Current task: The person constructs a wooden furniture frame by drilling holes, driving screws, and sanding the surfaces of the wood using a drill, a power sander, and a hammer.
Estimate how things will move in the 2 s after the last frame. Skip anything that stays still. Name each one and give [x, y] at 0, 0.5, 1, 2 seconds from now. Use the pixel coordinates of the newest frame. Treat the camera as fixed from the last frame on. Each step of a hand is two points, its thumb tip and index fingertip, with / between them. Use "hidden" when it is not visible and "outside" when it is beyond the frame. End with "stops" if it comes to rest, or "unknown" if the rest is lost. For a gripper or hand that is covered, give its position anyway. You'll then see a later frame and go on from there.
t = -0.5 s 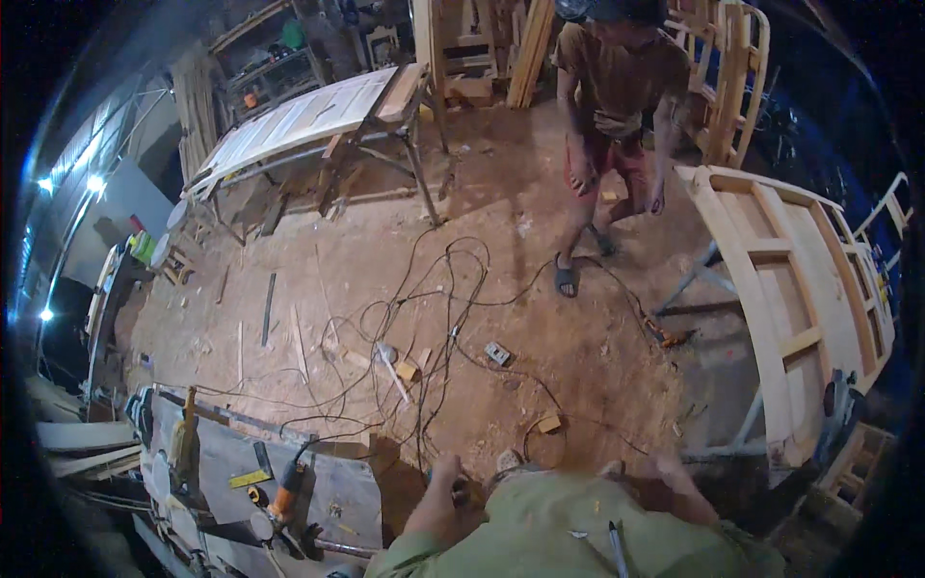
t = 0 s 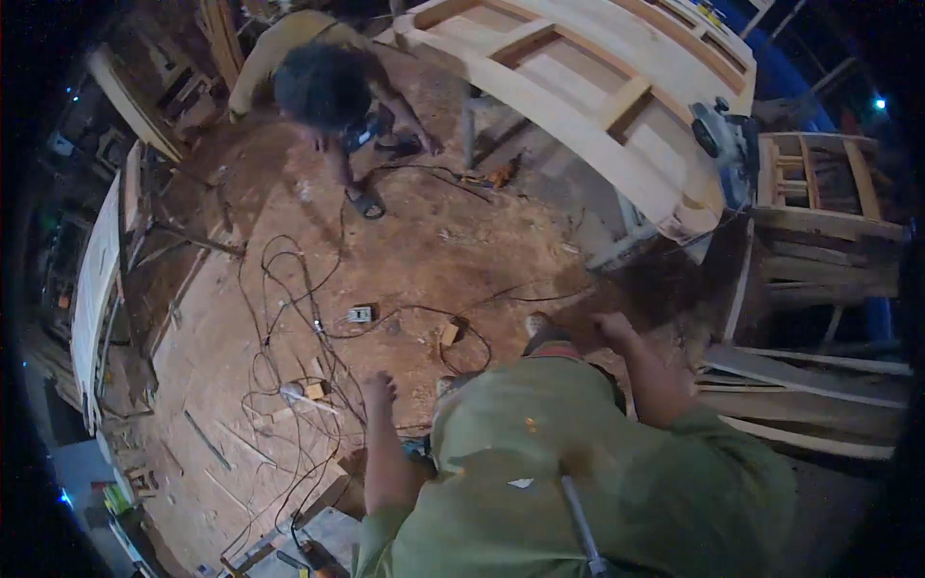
black power cord: [535, 298] [587, 286] [576, 347] [555, 261]
left hand: [384, 370]/[388, 369] [565, 318]/[549, 316] [407, 426]/[407, 425] [495, 385]/[481, 389]
right hand: [585, 321]/[584, 318] [619, 262]/[613, 270] [714, 196]/[700, 225] [676, 144]/[660, 146]

